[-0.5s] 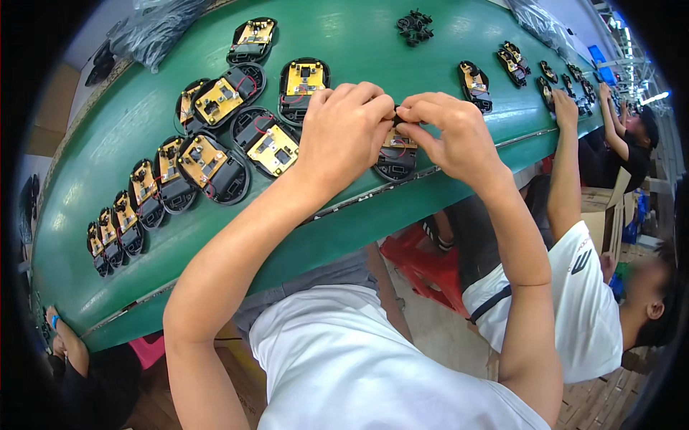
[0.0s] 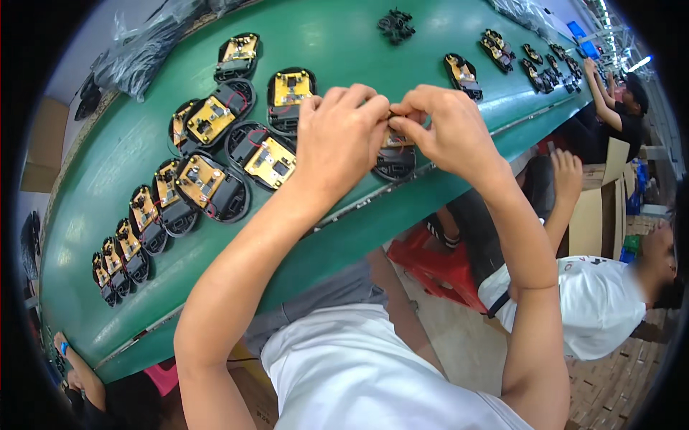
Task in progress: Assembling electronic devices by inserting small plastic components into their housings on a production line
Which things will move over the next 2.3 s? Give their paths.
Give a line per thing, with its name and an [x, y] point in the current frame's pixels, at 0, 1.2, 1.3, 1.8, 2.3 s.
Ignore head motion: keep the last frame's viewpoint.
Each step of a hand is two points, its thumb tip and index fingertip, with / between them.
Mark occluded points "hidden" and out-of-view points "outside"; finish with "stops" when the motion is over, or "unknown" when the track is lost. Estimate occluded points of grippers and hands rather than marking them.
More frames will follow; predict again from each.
left hand: [382, 122]/[376, 112] [379, 120]/[377, 110] [378, 120]/[375, 109] [380, 114]/[375, 106] [300, 87]/[305, 67]
right hand: [395, 117]/[401, 109] [403, 118]/[400, 102] [403, 114]/[402, 101] [403, 125]/[398, 110] [407, 34]/[418, 28]

